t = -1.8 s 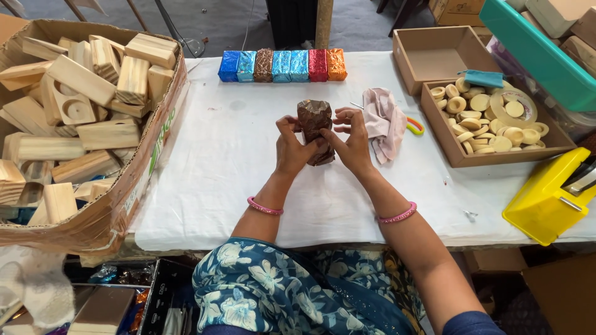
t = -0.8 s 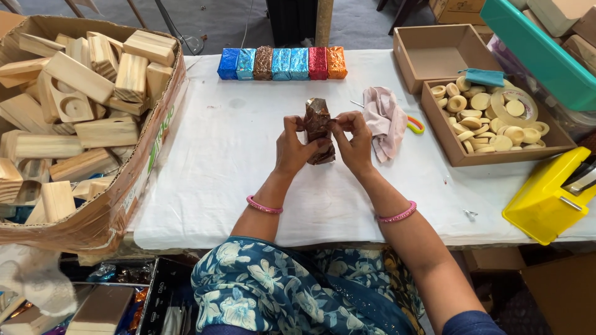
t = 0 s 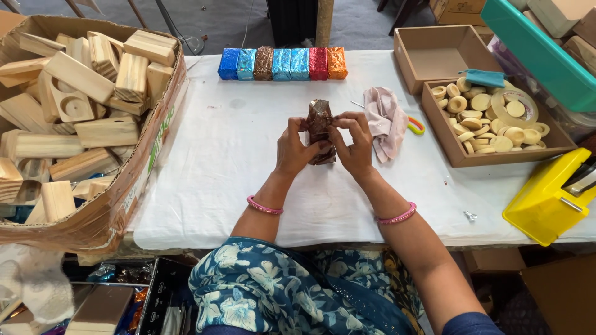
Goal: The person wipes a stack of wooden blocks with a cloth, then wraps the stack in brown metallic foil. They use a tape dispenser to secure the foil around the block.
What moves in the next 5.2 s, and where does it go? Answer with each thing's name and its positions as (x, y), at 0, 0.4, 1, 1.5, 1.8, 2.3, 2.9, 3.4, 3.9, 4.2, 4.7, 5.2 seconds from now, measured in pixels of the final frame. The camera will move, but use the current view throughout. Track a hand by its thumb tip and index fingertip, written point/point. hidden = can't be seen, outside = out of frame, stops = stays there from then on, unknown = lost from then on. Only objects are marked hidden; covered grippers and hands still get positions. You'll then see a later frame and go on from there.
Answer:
wooden block wrapped in brown foil: (320, 132) (322, 133) (323, 137) (323, 137) (328, 139) (328, 141) (326, 141) (325, 141) (330, 142) (334, 141) (334, 142) (327, 144)
left hand: (327, 142)/(305, 123) (328, 143)/(307, 123) (325, 142)/(317, 124) (323, 141)/(322, 124) (333, 146)/(328, 131) (336, 147)/(328, 134) (332, 145)/(325, 131) (327, 144)/(323, 130) (333, 147)/(327, 133) (339, 152)/(332, 138) (338, 151)/(332, 137) (334, 147)/(325, 131)
right hand: (331, 128)/(335, 123) (328, 129)/(330, 120) (330, 128)/(329, 124) (329, 127)/(331, 116) (336, 121)/(338, 114) (333, 126)/(331, 124) (333, 129)/(329, 121) (329, 131)/(326, 122) (334, 127)/(330, 119) (345, 123)/(339, 118) (340, 124)/(340, 117) (332, 130)/(329, 123)

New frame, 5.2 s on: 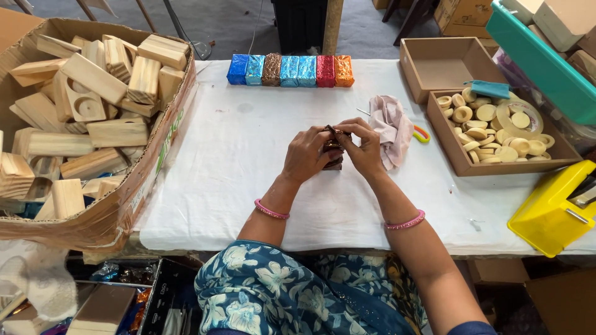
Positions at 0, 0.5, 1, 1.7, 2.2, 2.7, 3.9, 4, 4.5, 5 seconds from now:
left hand: (339, 151)/(331, 135) (330, 148)/(321, 129) (328, 146)/(324, 119) (327, 146)/(325, 121) (326, 143)/(329, 128) stops
right hand: (337, 134)/(334, 127) (339, 139)/(332, 132) (333, 138)/(331, 132) (334, 139)/(330, 133) (337, 144)/(334, 124) (339, 139)/(337, 126) (572, 216)/outside (590, 212)/outside outside (577, 211)/(574, 216)

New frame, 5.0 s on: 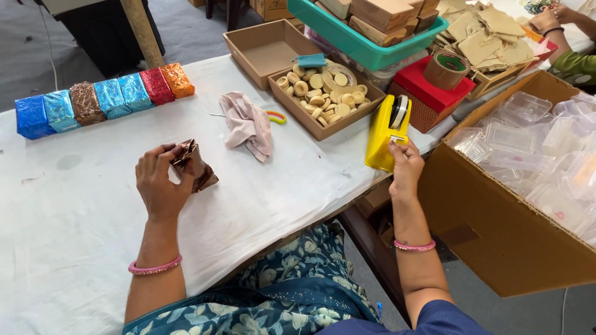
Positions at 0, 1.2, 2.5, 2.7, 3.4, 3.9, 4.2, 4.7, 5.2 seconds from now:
wooden block wrapped in brown foil: (196, 167) (192, 164) (192, 162) (192, 162) (190, 160) (183, 161) (181, 148) (172, 142) (172, 152)
left hand: (188, 162)/(179, 151) (187, 163)/(179, 146) (190, 160)/(177, 145) (188, 160)/(180, 145) (190, 160)/(177, 145) (179, 159)/(162, 143) (181, 161)/(149, 132) (174, 157)/(153, 145) (177, 163)/(161, 147)
right hand: (393, 144)/(392, 148) (186, 131)/(184, 127) (189, 146)/(195, 117) (194, 153)/(195, 122) (193, 160)/(203, 125) (193, 173)/(181, 150) (198, 153)/(183, 133) (187, 145)/(195, 123) (183, 158)/(189, 150)

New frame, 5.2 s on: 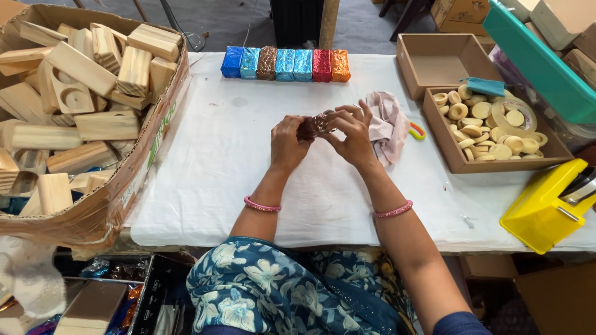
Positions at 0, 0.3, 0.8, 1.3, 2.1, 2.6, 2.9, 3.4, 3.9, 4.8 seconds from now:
wooden block wrapped in brown foil: (313, 128) (310, 128) (312, 130) (316, 128) (319, 137) (319, 135) (322, 142) (321, 135) (314, 129) (313, 130)
left hand: (311, 138)/(306, 120) (309, 136)/(303, 119) (315, 138)/(307, 120) (321, 139)/(313, 119) (324, 146)/(319, 120) (329, 146)/(322, 125) (333, 154)/(327, 128) (330, 147)/(320, 127) (323, 135)/(301, 113) (320, 132)/(307, 116)
right hand: (319, 136)/(328, 130) (321, 137)/(325, 133) (317, 136)/(318, 135) (334, 120)/(334, 114) (326, 131)/(326, 127) (328, 126)/(326, 126) (323, 137)/(321, 124) (331, 123)/(334, 107) (319, 128)/(332, 109) (321, 124)/(321, 118)

